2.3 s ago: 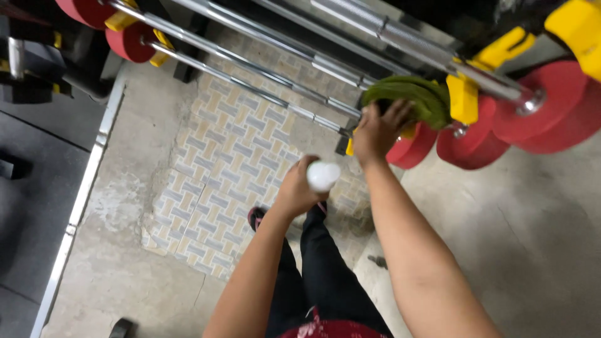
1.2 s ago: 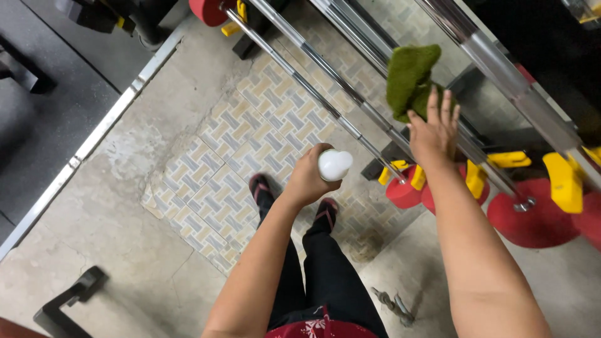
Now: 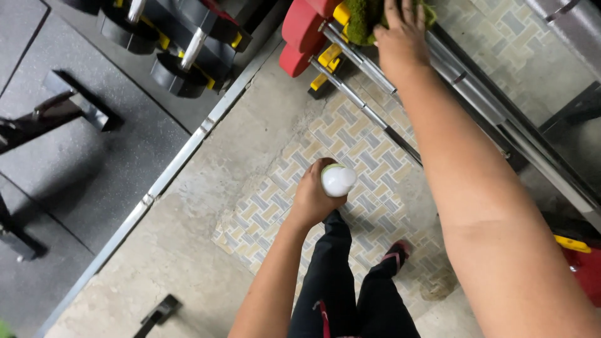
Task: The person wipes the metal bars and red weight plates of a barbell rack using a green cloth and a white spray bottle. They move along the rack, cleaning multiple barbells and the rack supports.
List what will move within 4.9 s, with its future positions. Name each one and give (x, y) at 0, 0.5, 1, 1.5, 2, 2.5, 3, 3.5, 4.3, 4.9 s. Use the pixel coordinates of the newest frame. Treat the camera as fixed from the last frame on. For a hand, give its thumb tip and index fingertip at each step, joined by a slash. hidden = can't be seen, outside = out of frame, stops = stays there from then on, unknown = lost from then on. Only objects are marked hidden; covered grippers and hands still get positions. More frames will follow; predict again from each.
green cloth: (368, 17) (376, 124) (369, 216) (415, 238) (529, 227) (499, 233) (564, 235) (531, 243) (491, 230) (496, 236)
clear spray bottle with white top: (335, 180) (348, 184) (324, 240) (394, 264) (426, 272) (427, 270) (430, 276) (435, 279) (442, 291) (435, 290)
left hand: (346, 194)/(334, 160) (356, 201)/(345, 166) (346, 240)/(340, 221) (391, 283)/(396, 249) (424, 290)/(437, 260) (424, 288)/(435, 255) (427, 291)/(439, 261) (431, 295)/(444, 267) (437, 304)/(452, 277) (429, 306)/(443, 277)
right hand: (377, 39)/(382, 39) (394, 115)/(394, 118) (387, 227)/(368, 220) (444, 251)/(428, 242) (515, 248)/(523, 240) (490, 251)/(487, 249) (524, 230)/(550, 225) (502, 254)/(519, 242) (469, 262)/(466, 257) (530, 265)/(503, 240)

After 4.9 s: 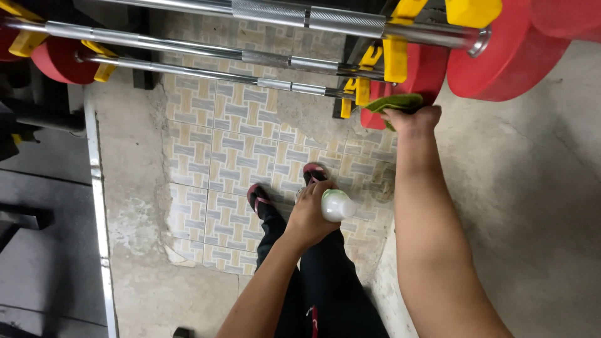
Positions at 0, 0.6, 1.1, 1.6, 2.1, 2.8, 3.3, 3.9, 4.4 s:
green cloth: (394, 103) (406, 118) (425, 190) (402, 225) (366, 231) (468, 109) (461, 56) outside (471, 63)
clear spray bottle with white top: (333, 205) (332, 209) (350, 245) (354, 297) (349, 284) (369, 223) (391, 210) (407, 220) (412, 224)
left hand: (337, 223)/(333, 187) (338, 225)/(331, 191) (351, 266)/(366, 231) (354, 322)/(370, 285) (346, 309)/(360, 269) (383, 246)/(370, 200) (405, 232)/(392, 188) (422, 241)/(409, 194) (426, 242)/(413, 196)
right hand: (438, 106)/(406, 102) (429, 118)/(415, 105) (464, 188)/(443, 181) (450, 227)/(411, 207) (377, 242)/(369, 220) (467, 121)/(484, 99) (443, 118)/(435, 95) (555, 55)/(528, 51) outside

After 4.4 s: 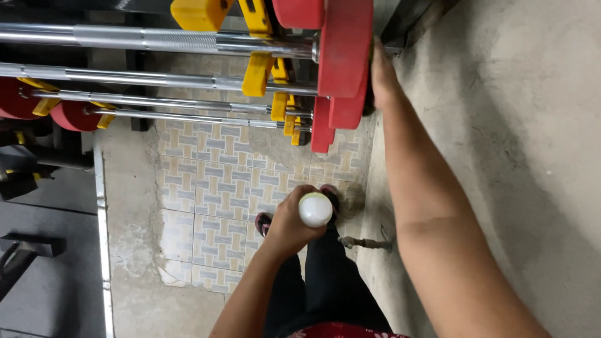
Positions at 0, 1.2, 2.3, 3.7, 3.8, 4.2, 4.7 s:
green cloth: (368, 96) (334, 147) (352, 97) (285, 203) (295, 197) (333, 90) (316, 83)
clear spray bottle with white top: (315, 209) (300, 220) (283, 224) (268, 217) (265, 214) (262, 205) (264, 195)
left hand: (325, 223)/(314, 189) (309, 236)/(296, 202) (292, 237)/(278, 203) (276, 232)/(264, 207) (273, 225)/(260, 202) (270, 215)/(258, 194) (271, 204)/(261, 182)
right hand: (378, 36)/(361, 42) (350, 131)/(344, 127) (372, 58)/(382, 44) (293, 184)/(280, 188) (307, 175)/(293, 179) (322, 107)/(323, 98) (307, 101)/(311, 80)

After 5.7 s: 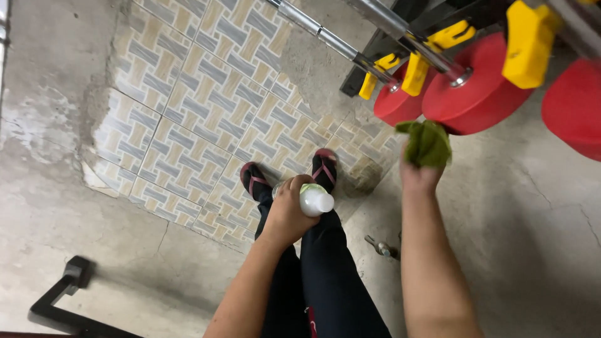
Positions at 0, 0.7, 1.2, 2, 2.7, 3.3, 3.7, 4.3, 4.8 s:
green cloth: (425, 143) (392, 118) (322, 174) (355, 135) outside (315, 194) (278, 218) (239, 249) (276, 177)
clear spray bottle with white top: (312, 199) (303, 192) (281, 199) (301, 200) (292, 230) (271, 247) (238, 264) (219, 267) (187, 252)
left hand: (318, 213)/(311, 179) (311, 204)/(304, 173) (304, 197)/(297, 180) (309, 219)/(299, 180) (301, 253)/(287, 205) (295, 262)/(270, 225) (267, 243)/(252, 230) (233, 294)/(212, 244) (207, 276)/(174, 226)
right hand: (441, 137)/(434, 131) (410, 126)/(406, 112) (347, 178)/(337, 172) (369, 146)/(368, 136) (411, 44)/outside (334, 210)/(317, 180) (282, 223)/(280, 208) (249, 237)/(226, 224) (308, 143)/(266, 136)

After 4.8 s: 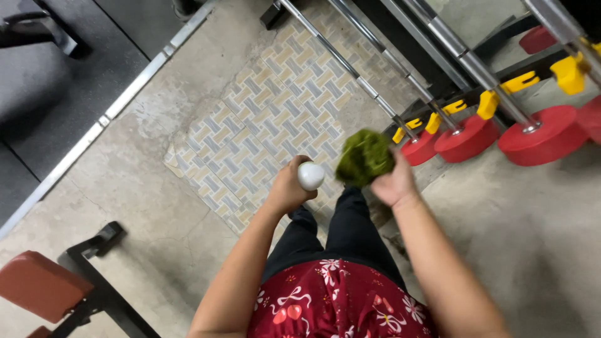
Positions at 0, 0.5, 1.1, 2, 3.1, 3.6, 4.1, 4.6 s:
green cloth: (364, 158) (465, 82) (429, 59) (392, 95) (359, 50) (346, 17) (310, 17) (295, 30)
clear spray bottle with white top: (309, 176) (329, 166) (341, 152) (332, 138) (310, 100) (290, 48) (288, 65) (284, 88)
left hand: (315, 191)/(309, 160) (335, 181)/(327, 150) (347, 168)/(336, 137) (337, 149)/(330, 126) (318, 108)/(306, 86) (300, 55)/(280, 35) (301, 70)/(279, 53) (294, 92)/(274, 80)
right hand: (390, 144)/(369, 138) (434, 114)/(452, 88) (425, 75)/(432, 61) (390, 121)/(398, 90) (361, 61)/(374, 42) (345, 26)/(359, 0) (311, 29)/outside (312, 33)/(296, 5)

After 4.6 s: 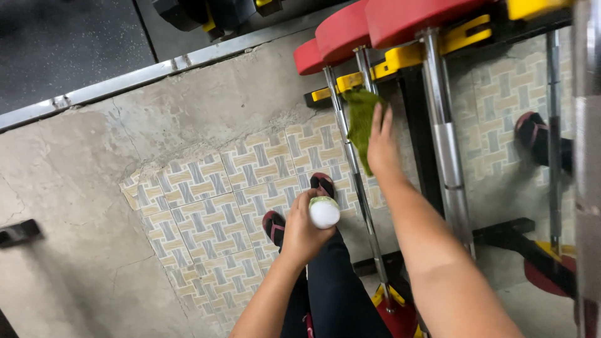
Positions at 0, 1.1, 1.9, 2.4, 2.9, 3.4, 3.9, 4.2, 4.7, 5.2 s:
green cloth: (363, 124) (244, 318) (257, 280) (292, 196) (397, 60) (378, 68) (415, 57) (369, 78) (403, 72) (448, 56)
clear spray bottle with white top: (323, 211) (258, 334) (209, 317) (234, 277) (264, 186) (289, 131) (297, 120) (303, 125) (309, 129) (310, 136)
left hand: (332, 223)/(318, 193) outside/(269, 313) (235, 328)/(224, 298) (255, 296)/(233, 253) (272, 203)/(259, 162) (297, 144)/(285, 107) (303, 136)/(293, 98) (312, 136)/(298, 101) (315, 146)/(307, 106) (316, 149)/(308, 112)
right hand: (378, 139)/(382, 103) outside/(261, 317) (283, 281)/(267, 263) (333, 199)/(312, 194) (385, 103)/(395, 79) (360, 80)/(361, 78) (365, 59)/(386, 65) (358, 90)/(352, 86) (393, 107)/(404, 78) (431, 61)/(451, 57)

